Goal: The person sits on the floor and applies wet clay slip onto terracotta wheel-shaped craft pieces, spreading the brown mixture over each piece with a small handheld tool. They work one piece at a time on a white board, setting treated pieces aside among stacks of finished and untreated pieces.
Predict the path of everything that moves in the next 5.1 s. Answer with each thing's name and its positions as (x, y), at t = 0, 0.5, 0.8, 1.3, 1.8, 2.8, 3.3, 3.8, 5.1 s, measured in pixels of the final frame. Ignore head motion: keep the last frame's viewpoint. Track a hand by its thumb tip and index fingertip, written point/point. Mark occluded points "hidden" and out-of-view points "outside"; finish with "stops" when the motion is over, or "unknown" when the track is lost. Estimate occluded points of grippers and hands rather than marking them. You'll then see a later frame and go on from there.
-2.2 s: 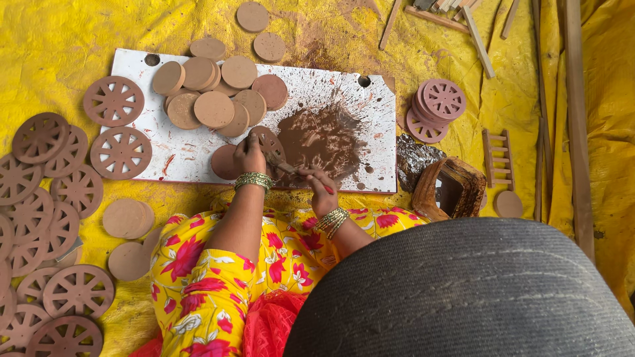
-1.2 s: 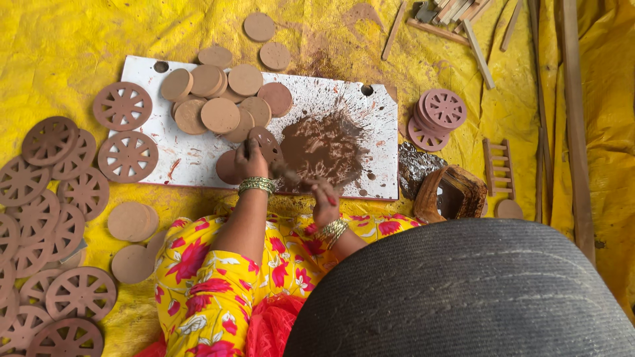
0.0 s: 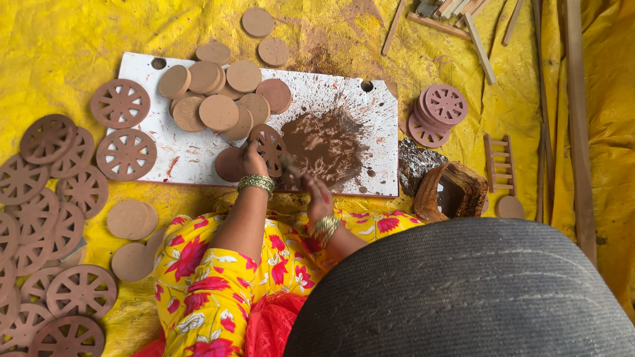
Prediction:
small brown spoked wheel: (267, 151) (270, 152) (271, 148) (276, 146) (280, 151) (276, 147) (282, 141) (282, 145) (289, 145)
red-handled paintbrush: (301, 178) (298, 171) (314, 161) (289, 168) (306, 169) (305, 179) (308, 169) (312, 171) (310, 176)
left hand: (250, 134)/(253, 129) (253, 134)/(259, 131) (256, 129)/(259, 124) (259, 129)/(266, 129) (266, 130)/(267, 131) (272, 131)/(270, 128) (277, 133)/(278, 132) (277, 138)/(274, 133) (287, 140)/(280, 134)
right hand: (313, 176)/(305, 170) (311, 174)/(304, 168) (329, 164)/(317, 158) (307, 173)/(294, 165) (315, 173)/(306, 167) (311, 189)/(306, 178) (312, 163)/(305, 164) (315, 170)/(313, 169) (309, 179)/(308, 175)

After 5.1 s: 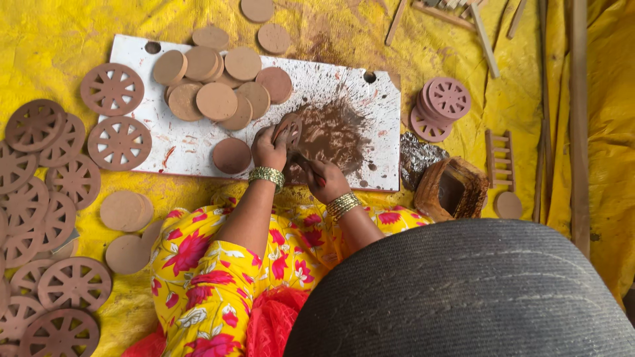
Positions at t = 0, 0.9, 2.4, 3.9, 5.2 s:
left hand: (285, 130)/(277, 124) (277, 131)/(266, 127) (282, 138)/(277, 128) (278, 136)/(272, 126) (276, 138)/(262, 118)

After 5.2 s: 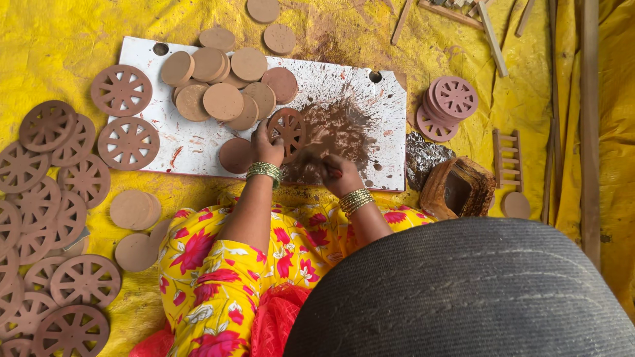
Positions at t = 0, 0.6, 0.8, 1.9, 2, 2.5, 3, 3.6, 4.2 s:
left hand: (282, 137)/(268, 117) (286, 137)/(276, 115) (283, 139)/(277, 116) (286, 140)/(281, 116) (287, 141)/(281, 116) (286, 143)/(279, 115) (288, 144)/(282, 115) (284, 142)/(271, 117) (279, 129)/(275, 118)
right hand: (320, 167)/(319, 163) (316, 164)/(316, 158) (317, 165)/(317, 159) (316, 166)/(316, 160) (311, 165)/(310, 160) (310, 165)/(311, 159) (313, 163)/(314, 158) (310, 164)/(312, 161) (330, 160)/(332, 156)

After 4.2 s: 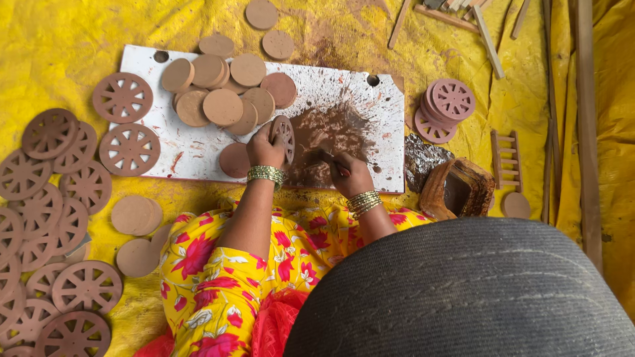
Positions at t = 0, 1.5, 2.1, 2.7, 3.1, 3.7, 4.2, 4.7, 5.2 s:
red-handled paintbrush: (331, 162) (313, 171) (317, 170) (313, 168) (312, 171) (311, 169) (313, 167) (312, 173) (324, 162)
right hand: (330, 165)/(332, 161) (313, 173)/(315, 169) (315, 174)/(316, 170) (312, 176)/(313, 169) (312, 176)/(313, 170) (311, 177)/(309, 170) (313, 172)/(309, 166) (315, 177)/(315, 170) (323, 165)/(325, 159)

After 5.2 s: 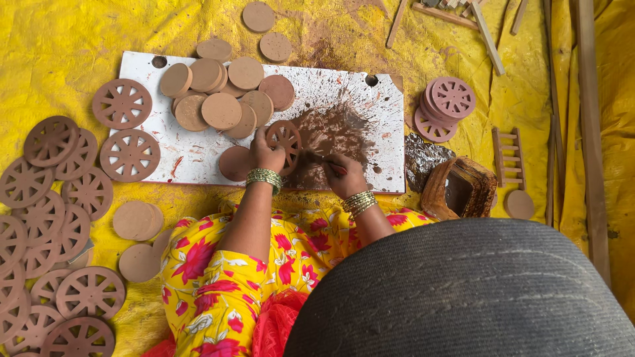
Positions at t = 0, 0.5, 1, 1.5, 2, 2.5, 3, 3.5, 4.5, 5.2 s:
red-handled paintbrush: (324, 163) (319, 167) (343, 157) (321, 168) (316, 171) (307, 176) (309, 177) (312, 173) (319, 171) (309, 172)
right hand: (323, 166)/(325, 160) (318, 170)/(320, 165) (340, 155)/(343, 152) (320, 169)/(319, 166) (315, 175)/(312, 170) (309, 183)/(307, 180) (307, 182)/(308, 179) (309, 174)/(309, 164) (317, 175)/(315, 168) (307, 175)/(306, 167)

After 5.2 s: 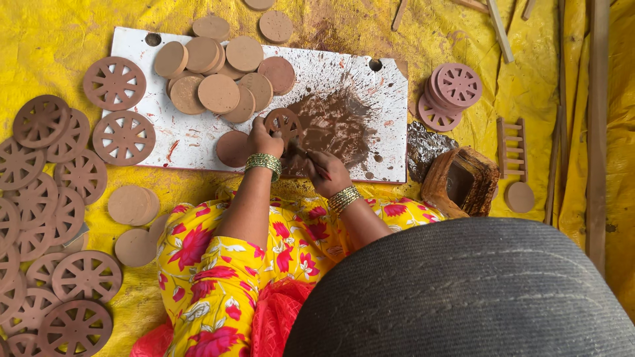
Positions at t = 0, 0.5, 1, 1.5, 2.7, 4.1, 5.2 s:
red-handled paintbrush: (309, 159) (312, 152) (318, 150) (320, 150) (313, 157) (315, 156) (319, 151)
right hand: (307, 162)/(306, 153) (313, 158)/(314, 150) (316, 152)/(317, 145) (318, 150)/(319, 142) (312, 160)/(312, 153) (313, 159)/(312, 148) (318, 154)/(316, 142)

